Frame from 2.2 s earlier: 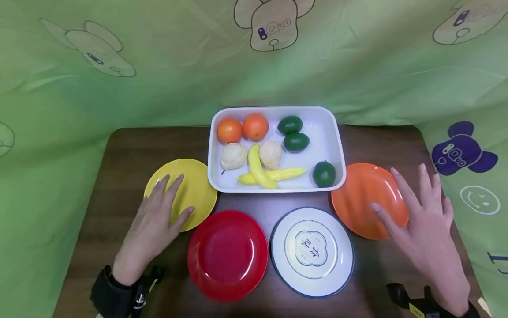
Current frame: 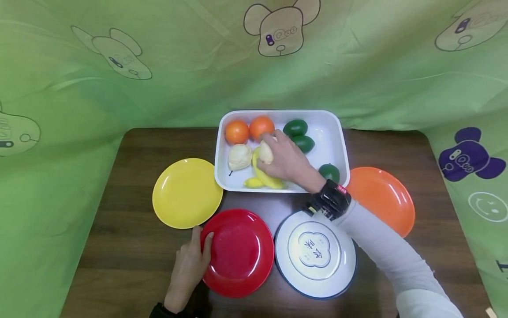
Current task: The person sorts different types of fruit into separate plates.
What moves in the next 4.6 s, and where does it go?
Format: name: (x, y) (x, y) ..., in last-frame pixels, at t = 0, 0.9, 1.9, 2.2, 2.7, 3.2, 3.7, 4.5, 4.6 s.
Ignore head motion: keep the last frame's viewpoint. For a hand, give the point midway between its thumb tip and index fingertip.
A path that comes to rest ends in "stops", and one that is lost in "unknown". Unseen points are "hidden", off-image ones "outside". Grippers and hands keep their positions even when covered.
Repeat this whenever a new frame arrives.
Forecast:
pale wrapped pear: (267, 153) (232, 245) (240, 262) stops
pale wrapped pear with stem: (240, 157) (240, 157) (240, 157) (234, 162) (233, 160) (209, 205) (219, 226) (223, 230) (223, 229)
left hand: (207, 240) (205, 241) (205, 242) (205, 241) (205, 242) (204, 241) (203, 243) (196, 238) (185, 231)
right hand: (258, 152) (222, 259) (224, 158) (229, 165) (227, 162) (197, 212) (210, 235) (212, 240) (213, 239)

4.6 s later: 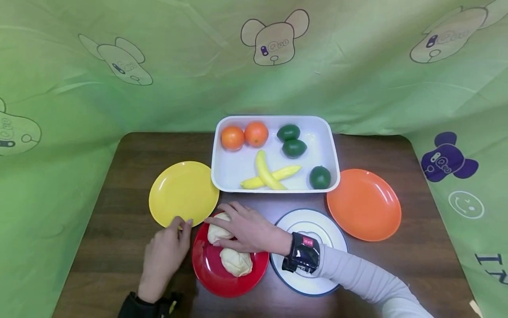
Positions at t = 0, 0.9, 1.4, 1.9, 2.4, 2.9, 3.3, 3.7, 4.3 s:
yellow banana: (264, 172) (261, 171) (260, 171) (253, 155) (176, 154) (165, 187) (168, 201) (177, 208) (177, 208)
yellow banana: (275, 177) (275, 177) (275, 177) (275, 177) (275, 177) (275, 177) (275, 177) (275, 177) (253, 183)
left hand: (183, 230) (151, 188) stops
right hand: (211, 237) (229, 175) (251, 168) (242, 151) (164, 166) (160, 204) (161, 213) (197, 164) (252, 181)

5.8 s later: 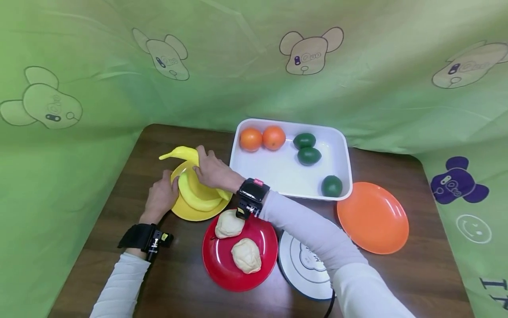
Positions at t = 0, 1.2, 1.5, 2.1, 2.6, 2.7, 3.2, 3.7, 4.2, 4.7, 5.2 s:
yellow banana: (198, 163) (217, 176) stops
dark green lime: (332, 186) (332, 186) (332, 186) (332, 186) (332, 186) (332, 186) (339, 183) (334, 171) (345, 242) (331, 253) (334, 255)
left hand: (170, 177) (172, 178) (172, 180) (237, 146) (333, 166) (343, 171) (352, 187) (347, 181) (361, 249) (345, 262) (367, 235)
right hand: (194, 160) (246, 169) (291, 185) (361, 250) (353, 260) (354, 261) stops

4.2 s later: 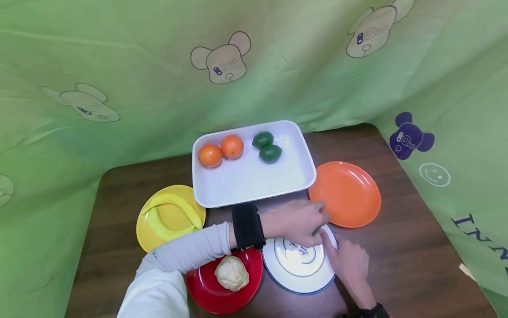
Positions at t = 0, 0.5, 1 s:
dark green lime: (314, 229) (308, 243) (310, 245)
left hand: (327, 232) (320, 249) (328, 218)

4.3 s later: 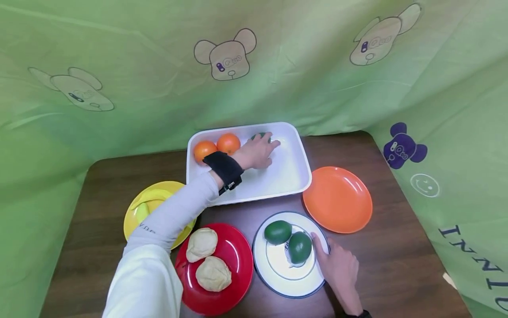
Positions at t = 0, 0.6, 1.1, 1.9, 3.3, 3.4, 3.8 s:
dark green lime: (260, 139) (270, 144) (282, 149) hidden (282, 263) stops
left hand: (277, 151) (271, 148) (286, 152) (305, 248) (308, 264) (305, 250) unknown
right hand: (323, 250) (322, 250) (322, 250) (324, 250) (373, 218) (388, 208) unknown

